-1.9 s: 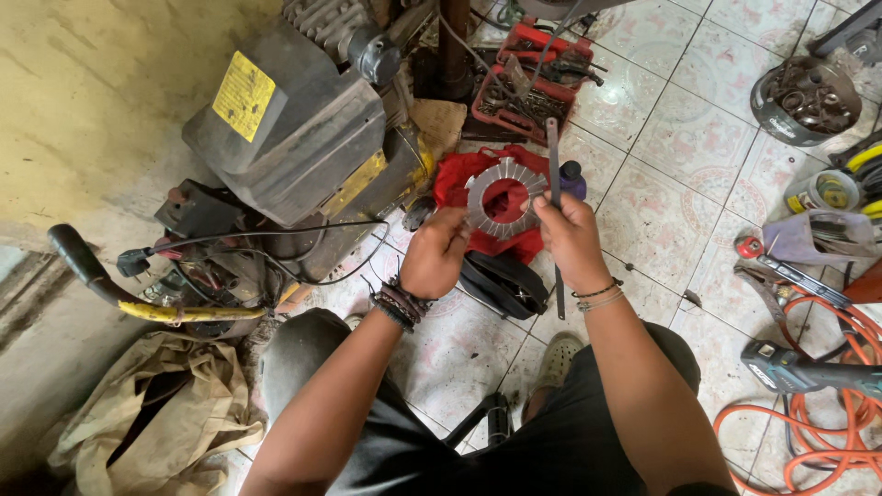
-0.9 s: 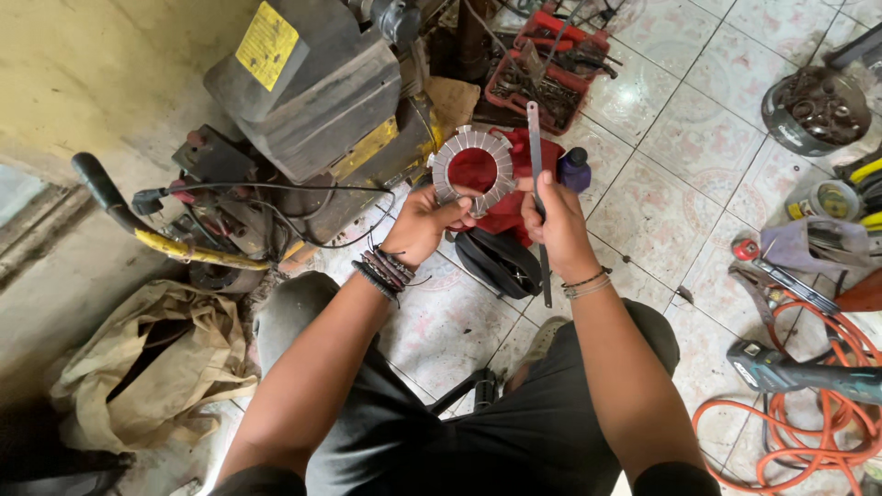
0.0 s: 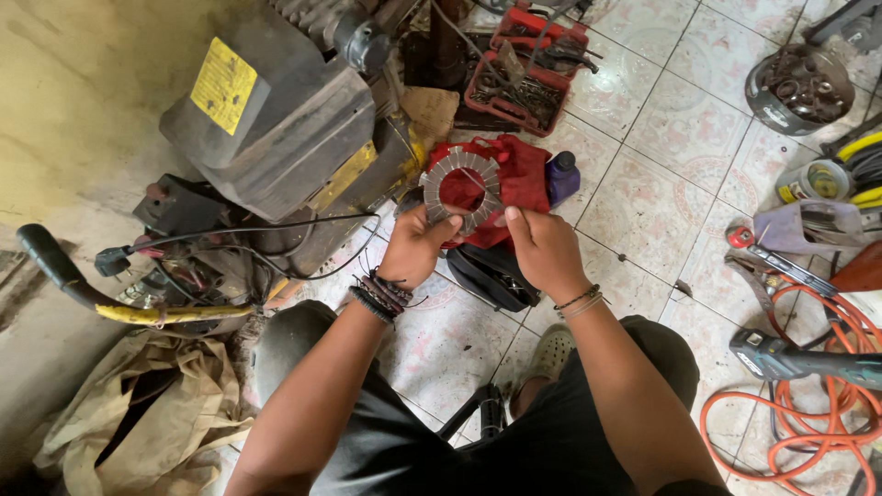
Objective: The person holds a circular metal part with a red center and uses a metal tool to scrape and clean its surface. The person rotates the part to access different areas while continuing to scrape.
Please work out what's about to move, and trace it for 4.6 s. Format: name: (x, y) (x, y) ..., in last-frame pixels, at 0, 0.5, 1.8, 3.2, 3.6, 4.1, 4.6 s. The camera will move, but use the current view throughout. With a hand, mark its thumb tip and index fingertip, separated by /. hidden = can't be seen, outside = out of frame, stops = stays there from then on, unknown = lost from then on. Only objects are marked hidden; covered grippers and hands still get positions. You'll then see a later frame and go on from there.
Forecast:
ring-shaped metal clutch plate: (460, 190) (455, 192) (432, 171) (431, 167) (485, 205) (454, 196) (456, 200)
thin gray hacksaw blade: (524, 226) (538, 239) (528, 239) (531, 237) (542, 220) (528, 234) (514, 230)
left hand: (461, 218)/(467, 210) (454, 223)/(459, 218) (441, 203)/(449, 192) (446, 203)/(451, 191) (487, 229)/(493, 218) (465, 210)/(475, 204) (472, 215)/(479, 209)
right hand: (512, 213)/(507, 232) (522, 219)/(523, 248) (512, 213)/(509, 251) (517, 212)/(498, 236) (521, 208)/(519, 223) (514, 207)/(496, 243) (504, 219)/(498, 242)

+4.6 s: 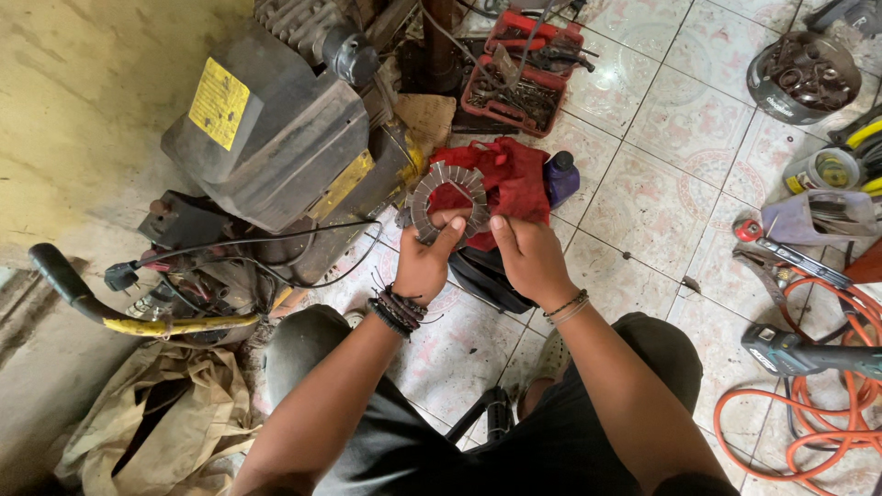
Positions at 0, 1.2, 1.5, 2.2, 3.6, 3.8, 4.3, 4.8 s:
ring-shaped metal clutch plate: (448, 204) (423, 193) (464, 210) (439, 195) (383, 174) (398, 178) (414, 183) (412, 183)
thin gray hacksaw blade: (509, 231) (528, 237) (530, 224) (516, 235) stops
left hand: (465, 217)/(471, 212) (437, 204)/(442, 200) (472, 227)/(483, 221) (462, 223)/(467, 213) (412, 200)/(418, 192) (428, 208)/(431, 198) (441, 213)/(446, 204) (439, 209)/(444, 202)
right hand: (497, 220)/(494, 244) (503, 219)/(485, 213) (502, 217)/(497, 210) (500, 217)/(482, 227) (497, 220)/(501, 243) (495, 219)/(497, 244) stops

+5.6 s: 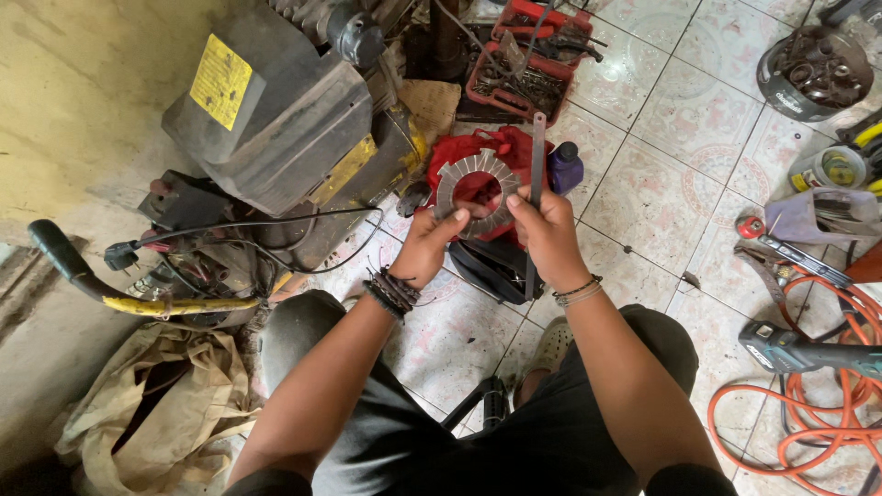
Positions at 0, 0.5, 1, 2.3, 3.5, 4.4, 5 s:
ring-shaped metal clutch plate: (477, 193) (445, 182) (448, 185) (468, 194) (421, 169) (428, 174) (420, 170)
thin gray hacksaw blade: (535, 208) (529, 226) (524, 222) (533, 208) (512, 229) (503, 222) (513, 231)
left hand: (469, 205)/(485, 204) (443, 201)/(455, 192) (450, 202)/(462, 193) (474, 221)/(480, 213) (443, 197)/(449, 189) stops
right hand: (510, 199)/(506, 204) (513, 196)/(503, 235) (502, 204)/(505, 230) (510, 202)/(502, 197) (491, 211)/(485, 220) stops

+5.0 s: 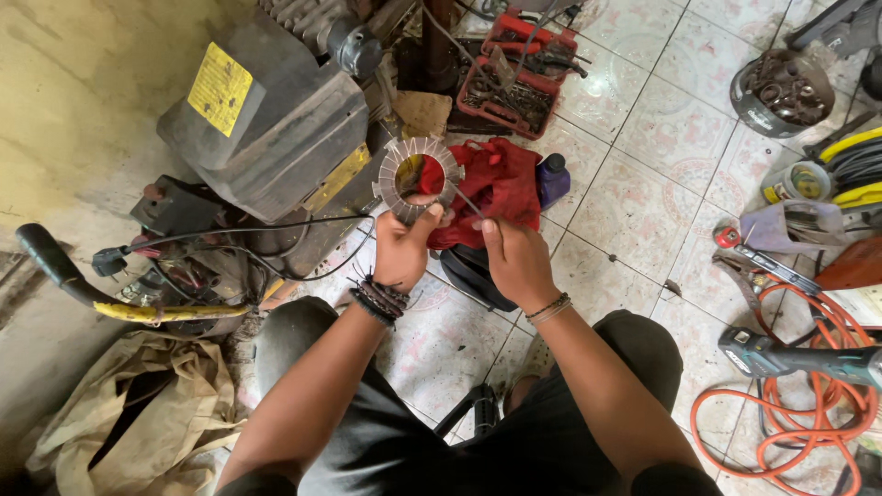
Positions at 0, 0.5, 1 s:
ring-shaped metal clutch plate: (418, 179) (443, 190) (373, 161)
left hand: (441, 207)/(449, 202) (461, 216)/(467, 213) (398, 188)/(405, 180)

